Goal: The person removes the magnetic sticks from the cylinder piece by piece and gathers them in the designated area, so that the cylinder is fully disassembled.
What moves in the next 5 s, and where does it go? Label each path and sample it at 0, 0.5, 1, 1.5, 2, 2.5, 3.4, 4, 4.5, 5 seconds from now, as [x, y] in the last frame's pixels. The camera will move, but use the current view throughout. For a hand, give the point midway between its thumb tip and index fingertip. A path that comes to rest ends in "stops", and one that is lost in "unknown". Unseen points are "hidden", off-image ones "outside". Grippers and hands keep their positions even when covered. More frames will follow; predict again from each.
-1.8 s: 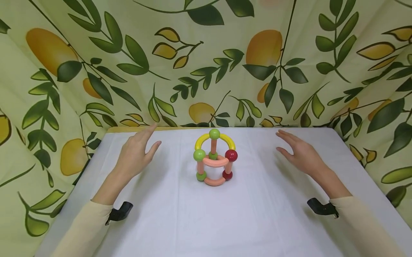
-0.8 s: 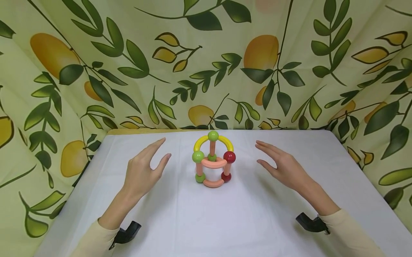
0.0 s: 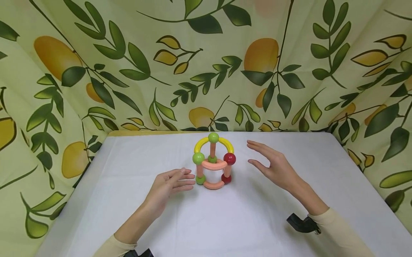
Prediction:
pink curved magnetic stick: [214, 166] [214, 166] [214, 166] [215, 167] [215, 167] [214, 167] [214, 170] [210, 173] [207, 173] [206, 173]
left hand: [190, 172] [207, 175] [215, 167] [222, 164] [222, 166] [221, 166] [221, 171] [218, 175] [216, 179] [213, 179]

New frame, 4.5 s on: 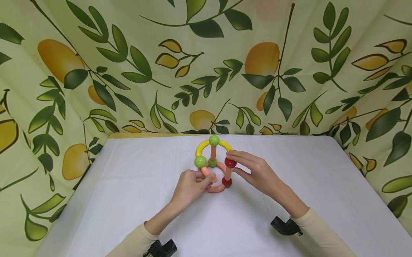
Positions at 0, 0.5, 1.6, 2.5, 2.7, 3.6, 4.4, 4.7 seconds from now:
left hand: [217, 182] [214, 182] [206, 181] [192, 150] [191, 151] [200, 163] [197, 167] [198, 169]
right hand: [232, 167] [232, 166] [232, 167] [235, 164] [236, 163] [228, 175] stops

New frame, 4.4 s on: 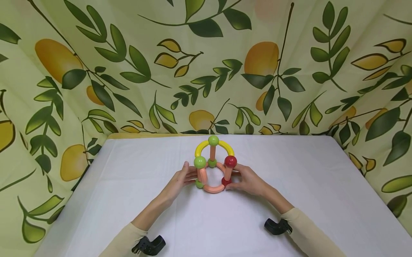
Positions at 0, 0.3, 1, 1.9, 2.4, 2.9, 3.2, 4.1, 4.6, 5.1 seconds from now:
magnetic stick-and-ball cylinder: [214, 164] [215, 165] [216, 170] stops
pink curved magnetic stick: [203, 176] [206, 178] [220, 184] [226, 184] stops
green magnetic ball: [200, 163] [201, 165] [212, 174] [217, 178] stops
yellow curved magnetic stick: [201, 146] [200, 148] [201, 163] stops
left hand: [196, 167] [198, 169] [207, 177] [206, 177] [188, 167] [208, 173] [219, 179] [224, 182] stops
right hand: [225, 180] [227, 179] [231, 175] [236, 171] [247, 169] [242, 176] [234, 178] [223, 186] [222, 185] [222, 182]

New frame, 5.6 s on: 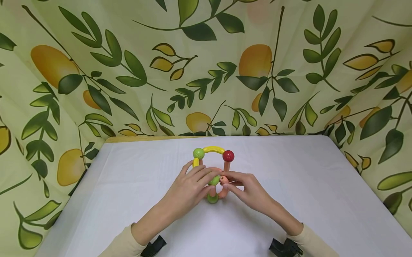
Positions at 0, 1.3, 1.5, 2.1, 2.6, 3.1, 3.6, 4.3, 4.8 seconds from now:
pink curved magnetic stick: [225, 184] [254, 160] stops
left hand: [219, 183] [218, 183] [218, 184] [217, 184] [216, 183] [218, 183] [218, 182] [215, 177] [206, 161]
right hand: [223, 181] [254, 154] [254, 154] [255, 153] [253, 153] [230, 173] [226, 177] stops

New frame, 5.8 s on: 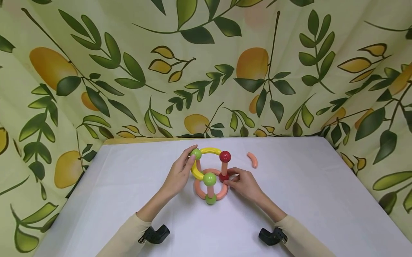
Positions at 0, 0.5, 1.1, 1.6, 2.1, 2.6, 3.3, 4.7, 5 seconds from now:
green magnetic ball: [210, 179] [210, 180] [218, 178] [222, 178] [221, 177] [221, 177] [222, 176] stops
yellow curved magnetic stick: [195, 170] [195, 171] [200, 176] [203, 177] [203, 177] [203, 177] [204, 177] stops
left hand: [199, 151] [197, 152] [195, 157] [195, 159] [182, 159] [192, 175] [209, 175] stops
right hand: [227, 179] [225, 177] [224, 173] [223, 171] [234, 166] [235, 168] [221, 182] [224, 176] [224, 174]

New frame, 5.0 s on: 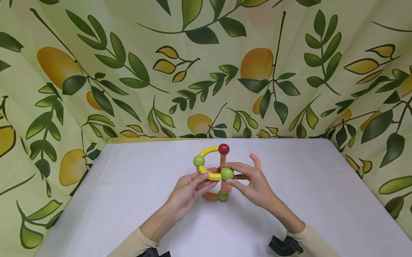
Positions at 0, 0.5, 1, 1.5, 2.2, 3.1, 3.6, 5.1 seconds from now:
green magnetic ball: [227, 174] [227, 170] [230, 165] [246, 161] [266, 157] [268, 158] stops
right hand: [227, 175] [227, 171] [232, 166] [247, 163] [270, 157] [272, 158] [273, 157] [238, 182]

